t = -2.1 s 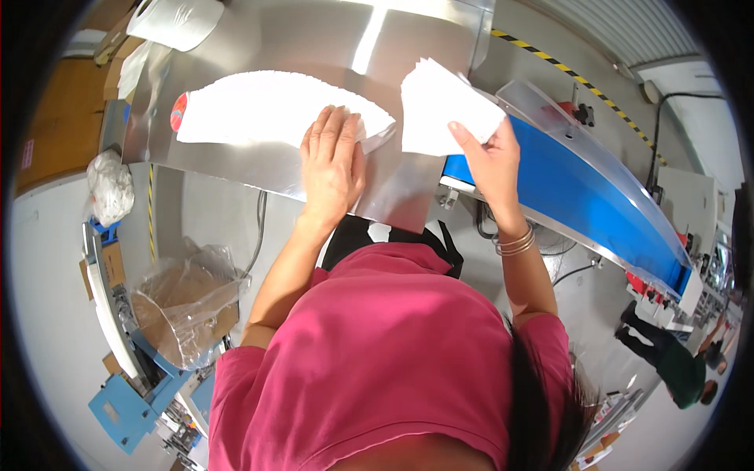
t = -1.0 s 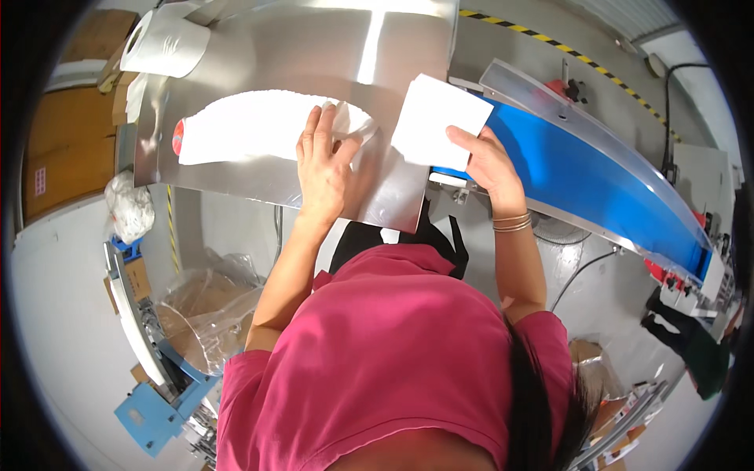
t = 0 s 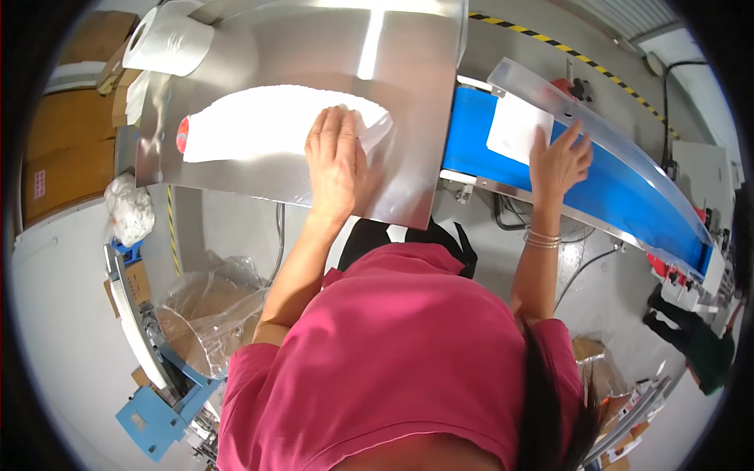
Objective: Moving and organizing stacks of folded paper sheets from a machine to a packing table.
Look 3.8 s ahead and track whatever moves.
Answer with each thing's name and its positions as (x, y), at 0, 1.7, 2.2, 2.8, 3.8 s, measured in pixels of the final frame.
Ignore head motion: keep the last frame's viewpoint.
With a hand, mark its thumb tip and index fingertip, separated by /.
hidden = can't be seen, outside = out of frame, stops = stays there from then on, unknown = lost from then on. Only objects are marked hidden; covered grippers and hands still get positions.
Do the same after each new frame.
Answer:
row of white folded napkins: (280, 122) (274, 127) (314, 118) (325, 125) (322, 135)
round red-topped weight: (183, 134) (189, 134) (236, 104) (221, 117) (186, 150)
left hand: (350, 142)/(353, 112) (172, 141)/(174, 141) (237, 114)/(233, 99) (232, 121)/(219, 108) (192, 150)/(176, 145)
right hand: (536, 126)/(568, 117) (344, 119)/(365, 103) (429, 151)/(397, 133) (404, 129)/(419, 107) (540, 128)/(557, 128)

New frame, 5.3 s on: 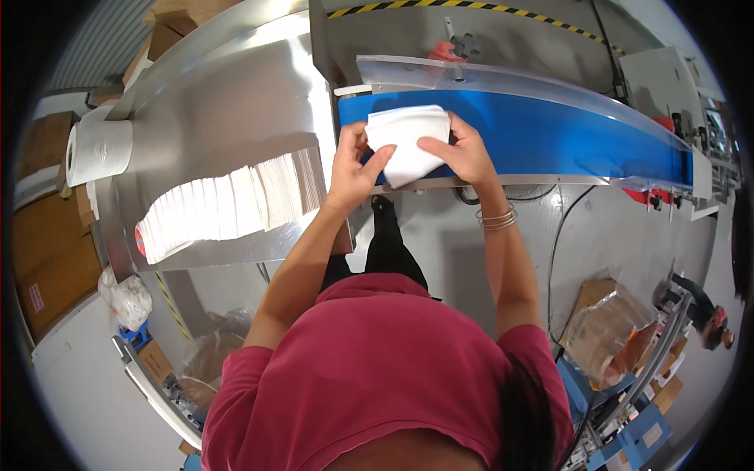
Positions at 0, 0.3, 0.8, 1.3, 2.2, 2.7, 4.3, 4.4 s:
small stack of white folded napkins: (409, 141) (408, 120) (440, 115) (449, 115) (345, 307) (353, 390) hidden hidden
left hand: (393, 150)/(374, 124) (383, 120)/(375, 111) (403, 121)/(390, 109) (395, 235)/(396, 220) (374, 281)/(376, 293) (352, 394)/(358, 389) (124, 343)/(125, 336) (125, 341)/(126, 335)
right hand: (420, 141)/(422, 121) (424, 106)/(443, 103) (463, 100)/(479, 93) (455, 115)/(485, 111) (348, 327)/(359, 310) (343, 400)/(348, 398) (124, 347)/(126, 357) (125, 348)/(128, 359)

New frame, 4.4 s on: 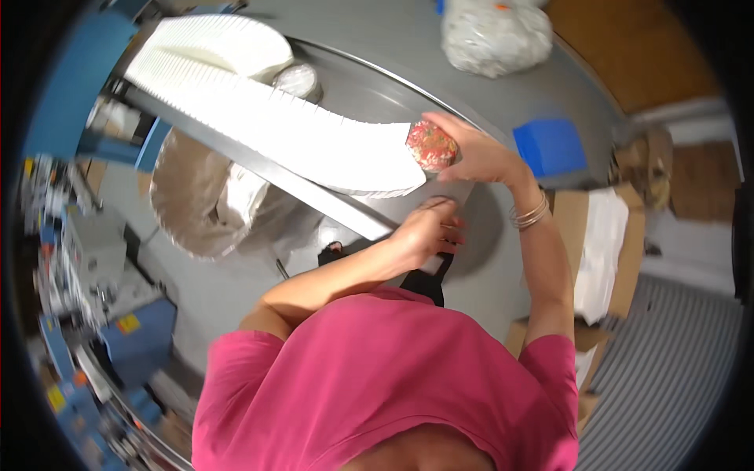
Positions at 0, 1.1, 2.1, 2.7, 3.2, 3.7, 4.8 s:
round foil weight with red patterned top: (432, 145) (416, 130) (424, 126) stops
long row of white folded napkins: (289, 132) (282, 167) (268, 138) (265, 149) (268, 147) (253, 137) (259, 139)
left hand: (450, 203)/(456, 206) (337, 217)/(325, 217) (358, 208)/(358, 242) (374, 249)/(387, 268) (379, 232)/(382, 253) (380, 236)/(383, 248) (401, 250)/(398, 257)
right hand: (444, 173)/(425, 117) (425, 149)/(378, 129) (339, 101)/(309, 102) (176, 99)/(167, 108) (177, 106)/(175, 112) (173, 108)/(174, 111) (181, 108)/(180, 109)

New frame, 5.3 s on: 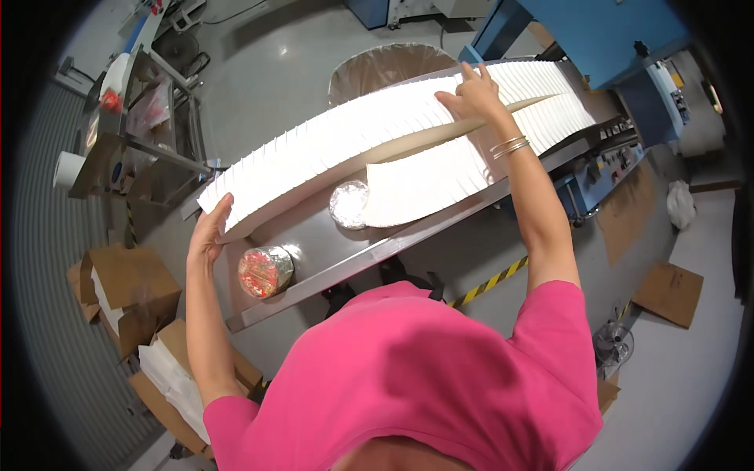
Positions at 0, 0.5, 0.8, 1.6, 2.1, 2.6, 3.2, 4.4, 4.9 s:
long row of white folded napkins: (336, 144) (284, 169) (269, 173) (248, 192) (239, 204) (171, 224) (96, 210) (89, 89) (84, 102)
left hand: (227, 196)/(227, 192) (184, 225)/(188, 222) (178, 234)/(186, 231) (200, 227)/(199, 217) (195, 252)/(189, 240) (152, 266)/(147, 248) (92, 240)/(93, 229) (78, 129)/(73, 135) (74, 135)/(69, 151)
right hand: (437, 96)/(464, 102) (370, 117)/(399, 119) (369, 117)/(401, 125) (341, 140)/(347, 137) (332, 147)/(334, 126) (271, 151)/(285, 105) (153, 146)/(167, 113) (119, 42)/(125, 31) (97, 69)/(95, 68)

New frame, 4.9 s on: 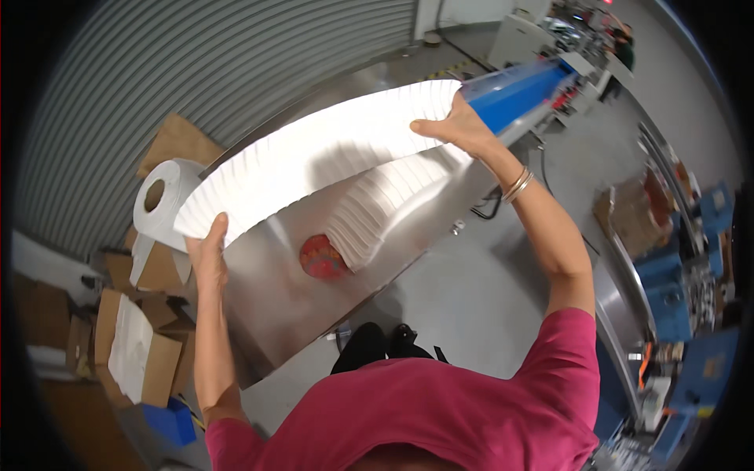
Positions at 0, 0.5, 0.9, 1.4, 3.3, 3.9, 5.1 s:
round red-topped weight: (322, 257) (322, 257) (322, 257) (322, 257) (322, 257) (322, 257) (304, 249)
long row of white folded napkins: (318, 147) (313, 150) (311, 132) (312, 132) (313, 119) (317, 126) (317, 126)
large white paper roll: (168, 203) (168, 203) (168, 203) (168, 203) (190, 199) stops
left hand: (222, 216)/(202, 201) (253, 185)/(250, 191) (252, 154)/(251, 172) (252, 158)/(247, 171) (228, 232)/(196, 241) (228, 257)/(216, 262) (302, 261)/(279, 256)
right hand: (417, 124)/(425, 97) (372, 118)/(387, 107) (365, 91)/(382, 90) (371, 84)/(395, 65) (237, 180)/(226, 165) (346, 148)/(340, 144) (450, 139)/(452, 156)

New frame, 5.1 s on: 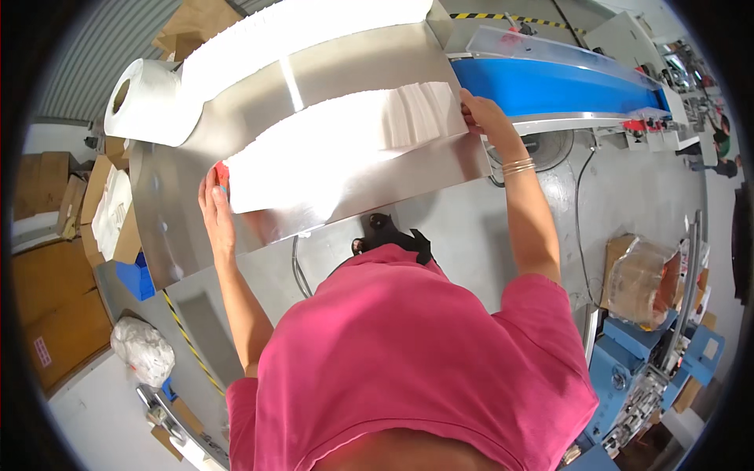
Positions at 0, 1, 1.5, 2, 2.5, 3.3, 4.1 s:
row of white folded napkins: (342, 139) (347, 140) (349, 137) (328, 141) (328, 141) (328, 141) (333, 153)
round red-topped weight: (222, 177) (217, 192) stops
left hand: (215, 189)/(207, 173) (259, 209)/(214, 185) (431, 156)/(426, 124) (453, 142)/(446, 113) (424, 136)/(407, 117) (434, 141)/(418, 115) (410, 171)/(401, 172)
right hand: (462, 91)/(459, 111) (445, 104)/(437, 110) (440, 105)/(432, 113) (440, 105)/(432, 108) (458, 112)/(456, 111) (445, 103)/(444, 83) (421, 83)/(417, 86)

